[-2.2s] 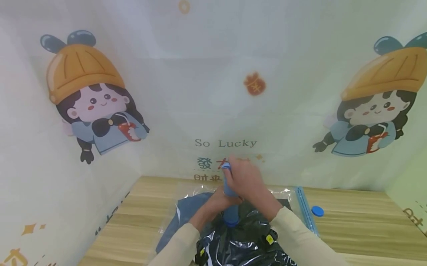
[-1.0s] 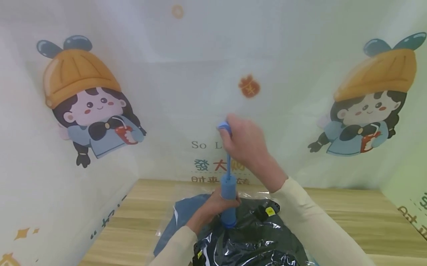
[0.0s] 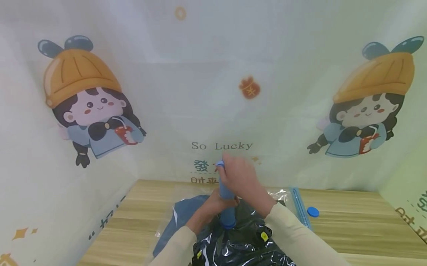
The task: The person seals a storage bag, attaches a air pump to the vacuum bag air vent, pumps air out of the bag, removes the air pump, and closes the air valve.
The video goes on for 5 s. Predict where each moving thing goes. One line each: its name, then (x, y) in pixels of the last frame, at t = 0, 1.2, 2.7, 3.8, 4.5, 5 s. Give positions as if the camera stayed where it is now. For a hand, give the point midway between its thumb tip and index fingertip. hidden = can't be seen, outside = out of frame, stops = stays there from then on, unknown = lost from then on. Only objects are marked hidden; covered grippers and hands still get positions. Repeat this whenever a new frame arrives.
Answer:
right hand: (217, 164) (217, 140) (219, 167) (218, 168) (222, 136) (220, 154)

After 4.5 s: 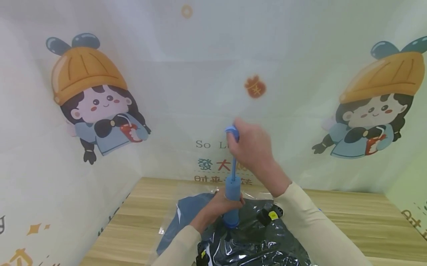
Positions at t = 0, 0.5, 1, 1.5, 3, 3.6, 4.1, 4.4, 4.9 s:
right hand: (227, 135) (224, 153) (224, 167) (223, 162) (224, 164) (225, 166) (228, 138) (234, 127) (227, 140)

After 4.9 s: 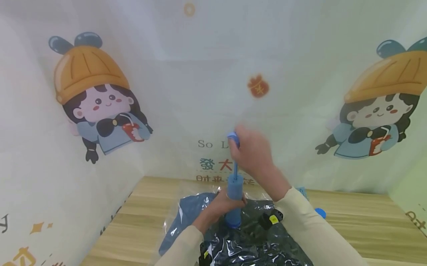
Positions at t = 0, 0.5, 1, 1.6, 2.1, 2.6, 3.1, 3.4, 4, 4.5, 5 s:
right hand: (229, 140) (227, 163) (226, 164) (229, 130) (230, 138) (228, 161) (226, 166) (229, 149) (234, 122) (231, 139) (228, 167)

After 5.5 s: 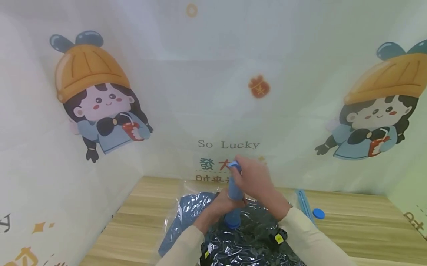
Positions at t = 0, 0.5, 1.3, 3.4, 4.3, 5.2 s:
left hand: (240, 196) (239, 198) (239, 200) (233, 206) (217, 221) (217, 221)
right hand: (229, 164) (232, 130) (236, 135) (224, 188) (225, 195) (225, 198)

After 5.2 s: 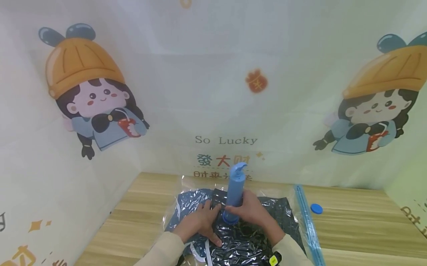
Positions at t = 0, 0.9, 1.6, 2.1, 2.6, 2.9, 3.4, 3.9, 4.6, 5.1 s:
right hand: (223, 195) (222, 186) (222, 192) (223, 197) (222, 198) (222, 196) (222, 195) (224, 196) (223, 196) (220, 195)

